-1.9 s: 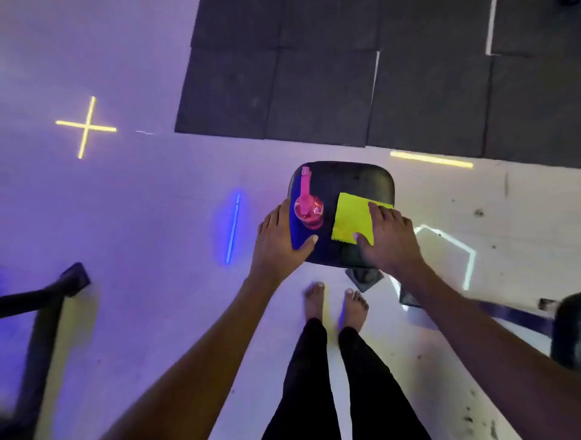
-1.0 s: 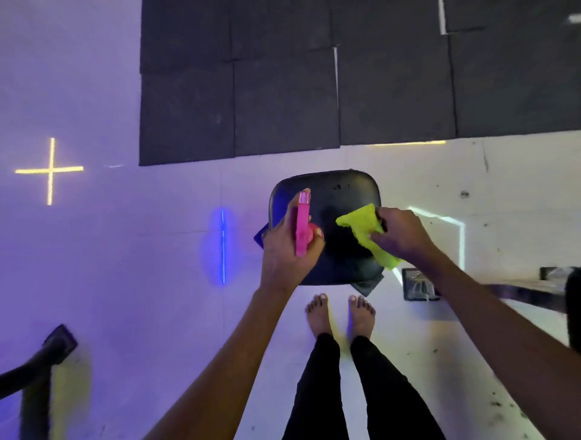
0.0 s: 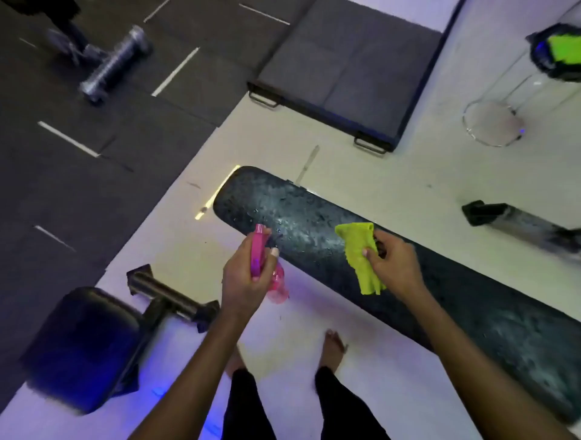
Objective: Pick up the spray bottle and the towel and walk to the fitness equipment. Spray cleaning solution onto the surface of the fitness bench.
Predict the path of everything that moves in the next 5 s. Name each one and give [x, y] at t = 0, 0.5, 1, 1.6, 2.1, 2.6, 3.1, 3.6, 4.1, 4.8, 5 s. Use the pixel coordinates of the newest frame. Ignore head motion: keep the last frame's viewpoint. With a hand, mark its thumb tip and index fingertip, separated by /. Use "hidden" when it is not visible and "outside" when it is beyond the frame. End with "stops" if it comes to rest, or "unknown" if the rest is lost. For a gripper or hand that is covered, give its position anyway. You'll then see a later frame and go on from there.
pink spray bottle: [268, 266] [390, 245] [396, 254] [302, 246] [238, 245] [248, 262] [278, 281] [293, 294] [311, 277] [444, 243] [469, 251]
yellow-green towel: [361, 255] [433, 254] [412, 281] stops
left hand: [269, 249]/[266, 234] [412, 236]/[399, 233] [420, 252]/[410, 231] [316, 226]/[314, 216] [243, 215]/[243, 213] [258, 223]/[257, 228] [299, 246]/[294, 250] [322, 263]/[315, 266] [352, 249]/[348, 250] [500, 240]/[504, 234] [534, 249]/[525, 237]
right hand: [360, 252]/[360, 241] [441, 274]/[437, 265] [393, 301]/[412, 286] [330, 244]/[346, 224] [279, 221]/[296, 196] [280, 222]/[296, 197] [325, 244]/[345, 221] [345, 257]/[373, 239] [379, 265]/[405, 249] [438, 297]/[467, 291] [441, 305]/[469, 298]

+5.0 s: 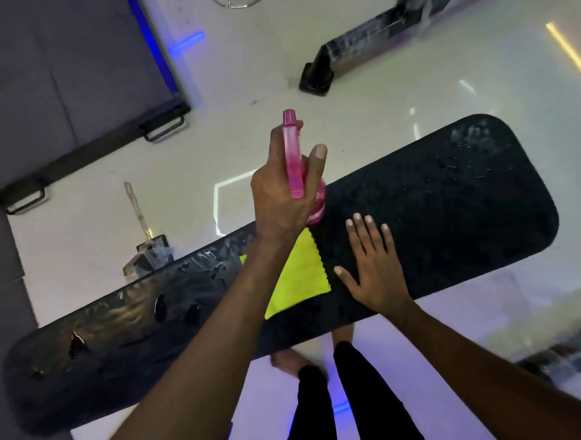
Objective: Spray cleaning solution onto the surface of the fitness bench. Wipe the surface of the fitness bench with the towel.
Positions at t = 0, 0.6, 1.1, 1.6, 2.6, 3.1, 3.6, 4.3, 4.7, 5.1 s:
pink spray bottle: [300, 175] [312, 188] [336, 191] stops
yellow-green towel: [295, 274] [295, 274] [295, 274] [284, 267] [75, 363] [59, 377] [54, 367] [29, 387] [28, 388] [37, 384]
left hand: [313, 144]/[295, 130] [362, 179]/[321, 148] [285, 253]/[260, 227] [239, 318]/[242, 307] [28, 425]/[25, 427] [69, 438]/[78, 425] [48, 362]/[26, 347] [24, 388]/outside [25, 387]/[1, 378] [31, 379]/[4, 372]
right hand: [336, 260]/[353, 220] [359, 271]/[380, 230] [340, 289]/[349, 253] [304, 283]/[303, 277] [62, 338]/[68, 340] [75, 346]/[69, 320] [82, 357]/[65, 319] stops

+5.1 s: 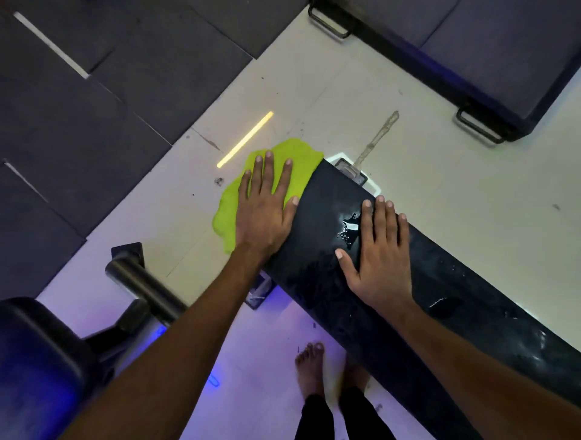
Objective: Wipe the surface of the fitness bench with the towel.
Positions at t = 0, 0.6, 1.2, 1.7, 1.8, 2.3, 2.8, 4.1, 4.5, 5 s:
yellow-green towel: [266, 191] [314, 234] [349, 256] [357, 259] [348, 254] [361, 268] [373, 275] [396, 298] [391, 301] [412, 312]
left hand: [292, 195]/[282, 161] [337, 236]/[327, 201] [370, 257]/[358, 219] [373, 252]/[379, 216] [374, 227]/[385, 195] [372, 243]/[387, 211] [388, 249]/[398, 215] [401, 267]/[416, 234] [409, 269]/[422, 234] [444, 284]/[458, 249]
right hand: [341, 243]/[373, 202] [387, 291]/[434, 255] [386, 291]/[434, 255] [384, 291]/[433, 255] [384, 291]/[432, 255] [393, 298]/[433, 258] [401, 304]/[446, 266] [414, 321]/[457, 282] [404, 320]/[448, 282] [459, 355]/[514, 324]

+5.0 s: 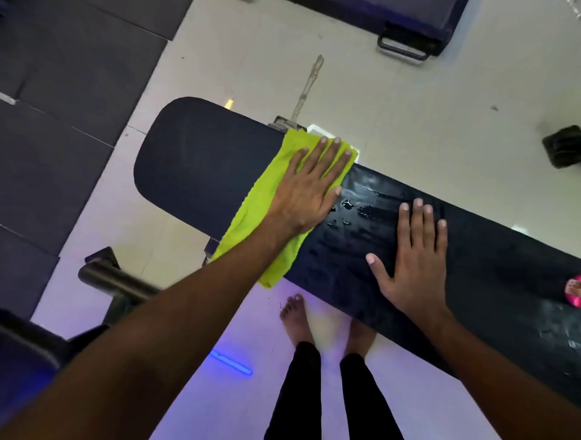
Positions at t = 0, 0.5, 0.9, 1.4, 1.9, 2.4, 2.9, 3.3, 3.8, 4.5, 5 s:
yellow-green towel: [285, 205] [312, 218] [314, 228] [309, 224] [319, 224] [330, 235] [344, 236] [334, 249] [346, 236] [376, 250] [389, 247]
left hand: [339, 185]/[345, 150] [355, 195]/[362, 162] [365, 212]/[374, 178] [359, 205]/[367, 172] [344, 229]/[337, 189] [358, 243]/[344, 201] [377, 235]/[359, 191] [370, 238]/[358, 199] [380, 225]/[374, 187] [428, 241]/[433, 201] [450, 227]/[449, 188]
right hand: [373, 249]/[412, 205] [372, 247]/[412, 205] [372, 247]/[412, 205] [375, 251]/[413, 208] [393, 264]/[431, 224] [414, 274]/[452, 233] [414, 275]/[453, 234] [417, 274]/[455, 235] [432, 278]/[475, 243] [431, 285]/[479, 250] [439, 292]/[482, 256]

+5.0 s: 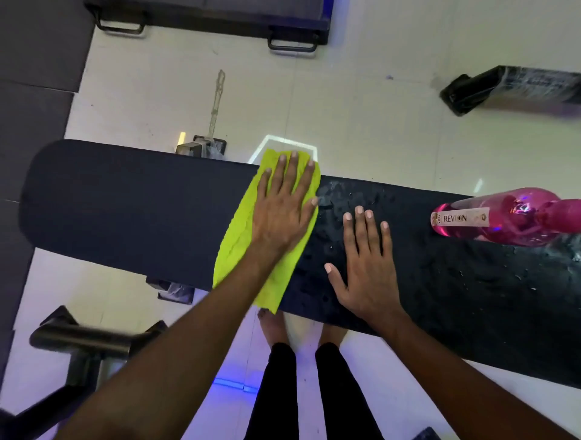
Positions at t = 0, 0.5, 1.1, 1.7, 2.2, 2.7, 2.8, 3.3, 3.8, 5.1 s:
yellow-green towel: [268, 229] [264, 242] [232, 250] [263, 261] [295, 255] [316, 245] [325, 237] [343, 249] [347, 254] [365, 275]
left hand: [314, 195]/[305, 161] [300, 217]/[285, 181] [261, 238]/[246, 205] [298, 251]/[278, 218] [335, 237]/[318, 201] [362, 232]/[347, 196] [374, 213]/[376, 178] [389, 223]/[390, 188] [391, 221]/[390, 187] [401, 260]/[390, 222]
right hand: [330, 257]/[353, 214] [329, 258]/[353, 214] [320, 277]/[350, 235] [354, 273]/[385, 231] [373, 272]/[403, 229] [373, 272]/[404, 230] [373, 272]/[405, 230] [391, 286]/[420, 244] [392, 288]/[422, 246] [416, 296]/[449, 257]

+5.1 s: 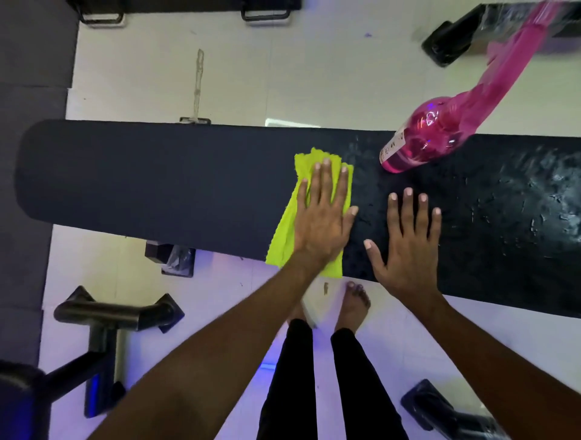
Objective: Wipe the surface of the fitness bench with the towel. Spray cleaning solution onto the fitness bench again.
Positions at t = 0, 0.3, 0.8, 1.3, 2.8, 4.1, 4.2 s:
pink spray bottle: [452, 118] [452, 118] [452, 118] [452, 118] [484, 187] [420, 276] [401, 268]
yellow-green towel: [313, 215] [299, 217] [310, 205] [308, 201] [322, 197] stops
left hand: [352, 201]/[340, 165] [328, 188]/[309, 157] [341, 184]/[323, 151] [344, 172]/[329, 140] outside [514, 263]/[500, 269] [498, 246]/[460, 247]
right hand: [371, 235]/[400, 194] [375, 233]/[410, 192] [375, 233]/[409, 193] [375, 233]/[408, 192] [534, 246]/outside [532, 276]/outside [512, 272]/outside

